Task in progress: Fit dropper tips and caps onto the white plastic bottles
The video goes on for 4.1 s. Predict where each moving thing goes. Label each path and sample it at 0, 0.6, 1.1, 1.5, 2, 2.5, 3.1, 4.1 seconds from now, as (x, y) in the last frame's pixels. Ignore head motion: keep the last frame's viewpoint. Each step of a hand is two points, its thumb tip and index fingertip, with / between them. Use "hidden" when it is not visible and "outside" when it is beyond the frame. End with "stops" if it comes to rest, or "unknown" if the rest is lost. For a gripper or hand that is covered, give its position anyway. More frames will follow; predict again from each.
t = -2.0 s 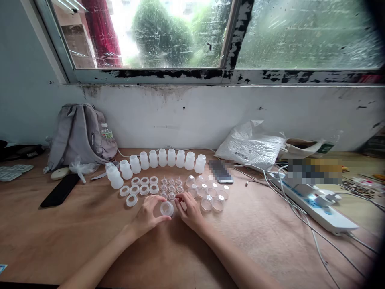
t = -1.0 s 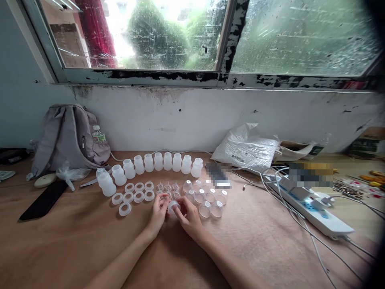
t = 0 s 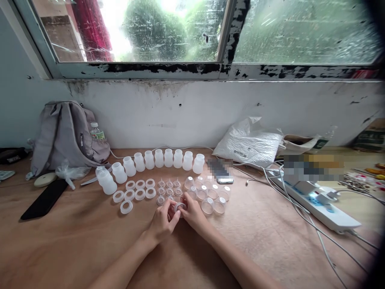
white plastic bottle: (119, 173) (119, 173) (121, 174) (155, 194) (170, 208) (165, 204) (165, 207) (164, 215)
white screw ring: (179, 208) (171, 201) (168, 205) (172, 197) (182, 191) (179, 198) (178, 203) (176, 197)
clear dropper tip: (178, 206) (176, 201) (173, 205) (178, 196) (187, 191) (184, 195) (184, 201) (180, 193)
left hand: (179, 211)/(179, 209) (152, 188)/(154, 187) (122, 168)/(120, 170) (150, 187)/(151, 187) (173, 215)/(167, 195) (168, 208)/(166, 194) (169, 210)/(168, 198) (167, 200)/(175, 210)
right hand: (180, 206)/(183, 205) (179, 199)/(179, 207) (176, 205)/(178, 212) (183, 196)/(180, 197) (192, 193)/(191, 192) (189, 195)/(188, 197) (186, 195)/(194, 206) (180, 200)/(177, 189)

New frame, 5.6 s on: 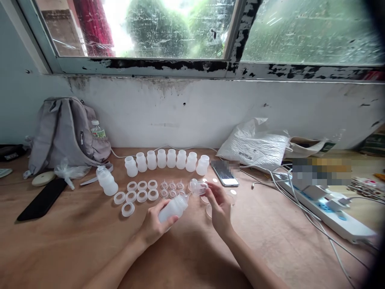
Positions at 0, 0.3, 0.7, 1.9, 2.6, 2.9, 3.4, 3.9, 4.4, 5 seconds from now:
white plastic bottle: (170, 212) (171, 212) (171, 215) (172, 208) (153, 195) (120, 172) (120, 176) (117, 175) stops
white screw ring: (182, 202) (184, 202) (183, 207) (174, 200) (151, 183) (118, 162) (116, 167) stops
clear dropper tip: (186, 197) (189, 198) (189, 203) (176, 196) (150, 177) hidden hidden hidden (112, 162) (112, 162)
clear plastic cap: (200, 189) (191, 198) (189, 203) (175, 197) (150, 177) (117, 158) (115, 163) stops
clear dropper tip: hidden hidden hidden hidden (173, 205) (173, 205) (173, 205) (173, 205) (173, 205) (174, 219)
left hand: (177, 217)/(176, 204) (178, 218)/(176, 205) (178, 222)/(178, 209) (177, 218)/(170, 201) (155, 183)/(150, 176) (123, 160)/(116, 158) (119, 164)/(113, 165) (117, 165)/(111, 167) (136, 204)/(137, 199) (135, 210)/(134, 206)
right hand: (208, 189)/(206, 183) (198, 194)/(194, 192) (195, 199)/(189, 193) (195, 197)/(192, 190) (192, 201)/(188, 196) (191, 201)/(187, 197) (188, 203)/(184, 199) (187, 203)/(183, 199) (182, 204)/(179, 202) (175, 224)/(172, 220)

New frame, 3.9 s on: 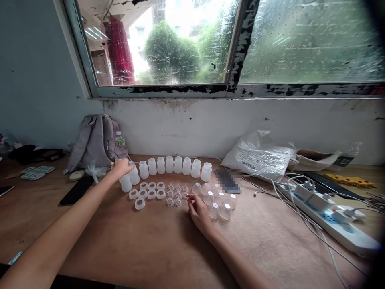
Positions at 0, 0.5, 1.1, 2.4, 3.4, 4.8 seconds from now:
white screw ring: (140, 204) (141, 204) (143, 204) (178, 209) (184, 211) (181, 201)
clear dropper tip: (178, 202) (178, 202) (178, 213) (177, 206) (183, 209) (186, 201)
left hand: (135, 166)/(129, 168) (147, 197)/(149, 194) (147, 203)/(146, 200) (175, 201)/(176, 206) (182, 217)/(183, 213) (159, 180)/(155, 170)
right hand: (189, 201)/(186, 198) (186, 202)/(183, 201) (179, 217)/(177, 214) (189, 213)/(181, 204) (186, 211)/(188, 209) (190, 203)/(189, 204)

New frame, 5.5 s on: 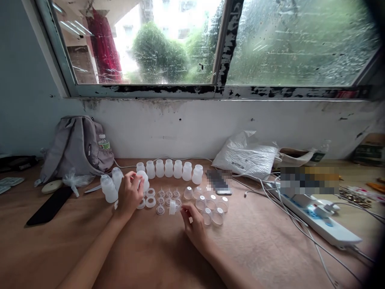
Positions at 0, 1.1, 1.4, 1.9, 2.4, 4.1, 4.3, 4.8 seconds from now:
white plastic bottle: (141, 181) (164, 214) (164, 217) (163, 217) (164, 221) (164, 221) (165, 224) (163, 225)
white screw ring: (173, 207) (177, 209) (178, 213) (176, 211) (176, 210) (176, 214) (178, 218) (177, 218)
clear dropper tip: (178, 208) (182, 207) (183, 211) (181, 208) (180, 205) (181, 211) (183, 215) (182, 215)
clear plastic cap: (206, 216) hidden hidden hidden hidden (196, 206) (184, 215) (182, 215)
left hand: (143, 181)/(143, 178) (167, 221)/(164, 203) (169, 224)/(166, 208) (168, 225)/(166, 207) (168, 221)/(169, 218) (170, 228)/(169, 213) (171, 233)/(170, 218) (170, 232)/(168, 220)
right hand: (183, 211)/(181, 211) (189, 207)/(187, 209) (187, 209)/(191, 218) (184, 210)/(184, 207) (183, 212)/(179, 202) (203, 205)/(202, 200) (192, 212)/(190, 207) (187, 212)/(182, 211)

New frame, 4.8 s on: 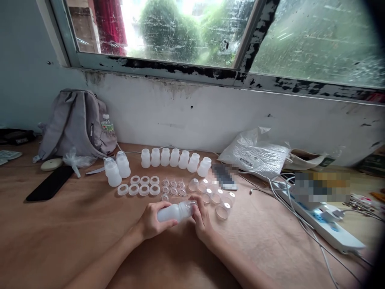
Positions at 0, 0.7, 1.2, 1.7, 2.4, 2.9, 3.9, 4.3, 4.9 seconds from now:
white plastic bottle: (170, 214) (177, 206) (181, 206) (145, 164) (135, 162) stops
white screw ring: (184, 210) (185, 195) (180, 196) (143, 152) (134, 154) stops
clear dropper tip: (191, 207) (188, 192) (180, 192) (143, 148) (137, 149) (133, 149) stops
clear plastic cap: (191, 207) (188, 192) (179, 193) (143, 149) (133, 151) stops
white screw ring: (155, 190) (155, 190) (155, 190) (155, 190) (155, 190) (155, 190) (172, 210) (171, 214) (173, 209)
clear dropper tip: (165, 197) (165, 197) (165, 197) (165, 197) (165, 197) (165, 197) (172, 210) (172, 213) (172, 208)
left hand: (177, 222)/(175, 210) (177, 214)/(179, 194) (183, 205)/(179, 183) (149, 150)/(145, 146) (137, 151)/(135, 144) (158, 191)/(155, 187) (172, 217)/(176, 205) (174, 221)/(177, 209) (170, 202)/(169, 206)
right hand: (195, 204)/(189, 202) (187, 206)/(185, 195) (190, 201)/(187, 195) (188, 203)/(185, 197) (187, 204)/(183, 198) (179, 206)/(176, 208) (187, 199)/(184, 195) (186, 200)/(182, 198) (188, 211)/(179, 201)

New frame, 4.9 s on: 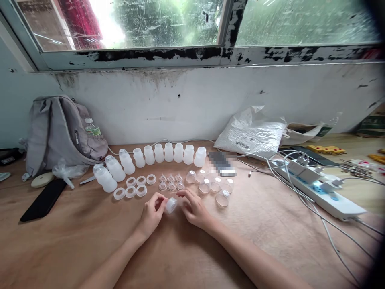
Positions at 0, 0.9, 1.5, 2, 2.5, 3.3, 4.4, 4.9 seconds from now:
white plastic bottle: (139, 158) (139, 158) (139, 158) (139, 158) (139, 158) (140, 158) (164, 197) (162, 197)
white screw ring: (171, 206) (177, 205) (177, 208) (168, 201) (164, 202) (174, 193) (178, 189) (175, 194)
clear dropper tip: (170, 205) (176, 202) (175, 205) (169, 200) (169, 204) (179, 194) (183, 189) (181, 192)
left hand: (167, 200)/(167, 204) (175, 212)/(175, 207) (173, 215)/(175, 210) (166, 199)/(166, 198) (170, 203)/(169, 204) (143, 158)/(142, 157) (164, 202)/(164, 188) (158, 202)/(165, 191)
right hand: (187, 206)/(176, 197) (180, 205)/(182, 204) (179, 207)/(180, 203) (177, 199)/(173, 199) (176, 208)/(175, 211) (183, 195)/(181, 198) (188, 192)/(185, 192) (187, 193)/(183, 192)

